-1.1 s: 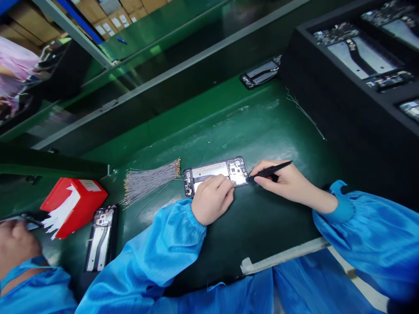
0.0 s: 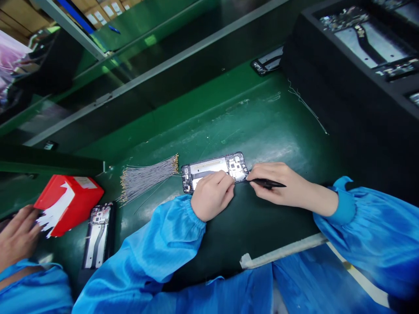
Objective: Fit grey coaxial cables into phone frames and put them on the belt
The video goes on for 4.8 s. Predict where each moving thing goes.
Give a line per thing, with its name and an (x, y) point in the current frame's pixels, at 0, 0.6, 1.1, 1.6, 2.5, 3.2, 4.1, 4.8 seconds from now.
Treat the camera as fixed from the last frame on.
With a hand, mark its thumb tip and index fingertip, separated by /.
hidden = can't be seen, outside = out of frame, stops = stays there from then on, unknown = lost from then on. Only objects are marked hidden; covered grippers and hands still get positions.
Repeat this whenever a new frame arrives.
black tweezers: (266, 182) (243, 165) (244, 163) (244, 163) (240, 164) (237, 161) (229, 159) (227, 165)
left hand: (232, 184)/(232, 187) (229, 179)/(232, 179) (230, 182)/(238, 179) (232, 190)/(243, 187) (231, 190)/(241, 184) (223, 187)/(233, 185) (224, 188)/(230, 189) (221, 183)/(226, 185)
right hand: (254, 184)/(248, 186) (241, 174)/(232, 167) (243, 174)/(232, 167) (243, 176)/(232, 167) (245, 174)/(231, 168) (243, 176)/(230, 165) (232, 178)/(223, 163) (229, 175)/(222, 167)

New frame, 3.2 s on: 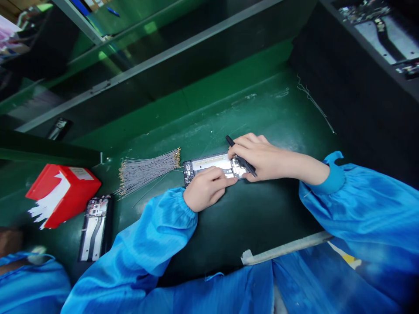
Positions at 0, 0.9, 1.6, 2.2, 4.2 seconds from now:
black tweezers: (241, 157) (233, 155) (231, 161) (229, 159) hidden
left hand: (226, 183)/(237, 181) (227, 184)/(234, 185) (224, 179)/(229, 181) (226, 184)/(232, 186) (125, 208)/(103, 202)
right hand: (247, 172)/(234, 161) (235, 174)/(227, 159) stops

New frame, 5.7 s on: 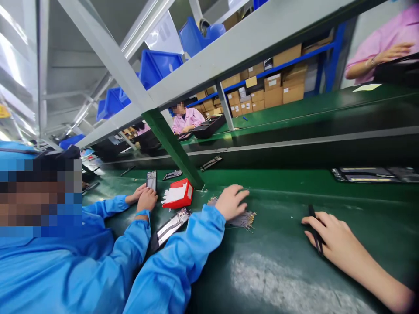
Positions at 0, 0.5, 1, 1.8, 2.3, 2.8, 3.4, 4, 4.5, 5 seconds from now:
black tweezers: (316, 230) (316, 233) (315, 229) (301, 236) (313, 236) (320, 239) (316, 240) (313, 250) (418, 254) (401, 281)
black and silver phone frame: (211, 163) (215, 161) (227, 164) (362, 264) (343, 259) (346, 263) (346, 264) (347, 263) (337, 257) (315, 254)
thin grey coaxial cable: hidden hidden hidden hidden (285, 236) (287, 238) (287, 240) (287, 242) (280, 248) (302, 284)
left hand: (246, 203)/(248, 192) (169, 181)/(168, 174) (237, 173)/(235, 168) (252, 223)/(252, 225) (286, 239)/(287, 241) (284, 241)/(286, 245) (285, 242)/(283, 245) (286, 243)/(283, 247) (277, 245)/(283, 251) (293, 269)/(290, 270)
right hand: (306, 232)/(304, 225) (306, 232)/(303, 226) (306, 229)/(303, 225) (297, 242)/(290, 234) (302, 235)/(297, 229) (302, 239)/(304, 242) (298, 238)/(298, 240) (298, 243)/(298, 248) (381, 244)/(386, 256) (375, 272)/(380, 287)

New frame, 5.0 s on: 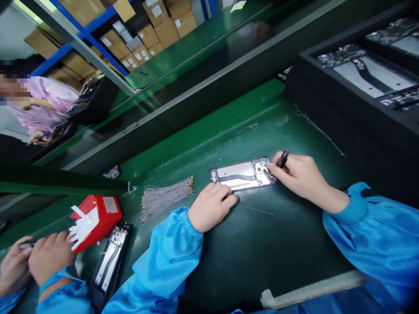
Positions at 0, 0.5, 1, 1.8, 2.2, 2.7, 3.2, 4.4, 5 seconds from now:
black tweezers: (282, 160) (291, 182) (287, 187) (287, 190) (287, 202) (266, 185) (263, 185) (259, 179) (255, 177)
black and silver phone frame: (243, 175) (242, 172) (244, 171) (239, 172) (240, 173) (239, 184) (237, 182) (232, 181) (230, 183)
thin grey coaxial cable: (241, 205) (244, 192) (246, 194) (246, 194) (246, 193) (245, 197) (244, 197) hidden hidden
left hand: (232, 201)/(232, 201) (240, 196)/(241, 197) (241, 197)/(242, 198) (241, 197)/(242, 199) (241, 196)/(242, 197) (244, 196)/(243, 198) (243, 200)/(253, 196) (238, 199)/(250, 199) (241, 201)/(250, 200)
right hand: (271, 165)/(275, 171) (275, 189)/(272, 190) (271, 195)/(266, 193) (269, 197)/(266, 195) (269, 201)/(264, 203) (262, 192)/(252, 185) (262, 192)/(250, 187) (260, 192)/(251, 183) (255, 193)/(247, 180)

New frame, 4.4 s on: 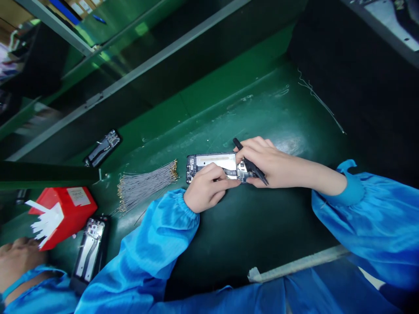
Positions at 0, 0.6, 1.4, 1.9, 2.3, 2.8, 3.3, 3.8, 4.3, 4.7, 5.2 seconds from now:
black tweezers: (251, 162) (246, 159) (239, 158) (240, 162) (238, 163) (234, 164) (237, 133) (236, 132) (225, 163) (232, 159) (229, 162)
black and silver phone frame: (220, 168) (218, 170) (216, 171) (215, 172) (216, 171) (220, 172) (248, 32) stops
black and silver phone frame: (103, 148) (103, 148) (103, 148) (103, 148) (103, 148) (103, 148) (129, 132) (157, 120) (229, 153) (229, 158) (239, 163)
left hand: (228, 184)/(240, 183) (230, 186)/(240, 185) (224, 185)/(236, 189) (224, 179)/(230, 182) (224, 181)/(230, 184) (220, 182)/(224, 183) (137, 139)/(125, 128) (163, 136)/(151, 112) (188, 170)/(185, 157) (171, 169)/(174, 171) (199, 173)/(204, 172)
right hand: (251, 176)/(242, 167) (246, 176)/(238, 164) (239, 177)/(233, 161) (238, 178)/(233, 165) (239, 176)/(232, 164) (227, 182)/(226, 165) (233, 137)/(233, 131) (232, 137)/(231, 131) (220, 171)/(219, 157) (229, 168)/(224, 157) (212, 168)/(208, 167)

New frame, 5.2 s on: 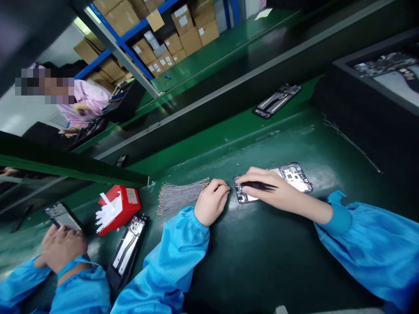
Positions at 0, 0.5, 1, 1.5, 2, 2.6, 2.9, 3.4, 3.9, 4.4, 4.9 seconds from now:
black tweezers: (258, 185) (256, 181) (256, 181) (256, 181) (256, 181) (256, 182) (253, 191) (303, 160) (309, 171) (338, 185) (342, 191)
black and silver phone frame: (274, 183) (268, 182) (266, 182) (266, 182) (266, 182) (265, 182) (264, 182) (268, 186) (279, 184) stops
thin grey coaxial cable: (230, 189) (233, 192) (234, 191) (234, 191) (234, 191) (234, 191) (234, 192) (232, 196) (222, 192) (266, 213) (281, 199)
left hand: (228, 191)/(232, 191) (233, 195)/(236, 196) (234, 194)/(236, 196) (234, 195)/(236, 197) (234, 195)/(236, 197) (234, 194)/(235, 197) (235, 195)/(235, 198) (230, 198)/(233, 197) (220, 193)/(222, 192) (262, 211)/(259, 212) (280, 201)/(278, 202)
right hand: (244, 188)/(238, 187) (244, 186)/(244, 187) (244, 186)/(243, 187) (243, 187)/(243, 188) (243, 186)/(242, 187) (243, 187)/(243, 188) (244, 192)/(242, 195) (285, 166)/(285, 170) (297, 173)/(299, 177) (314, 188)/(319, 181) (318, 193)/(321, 194)

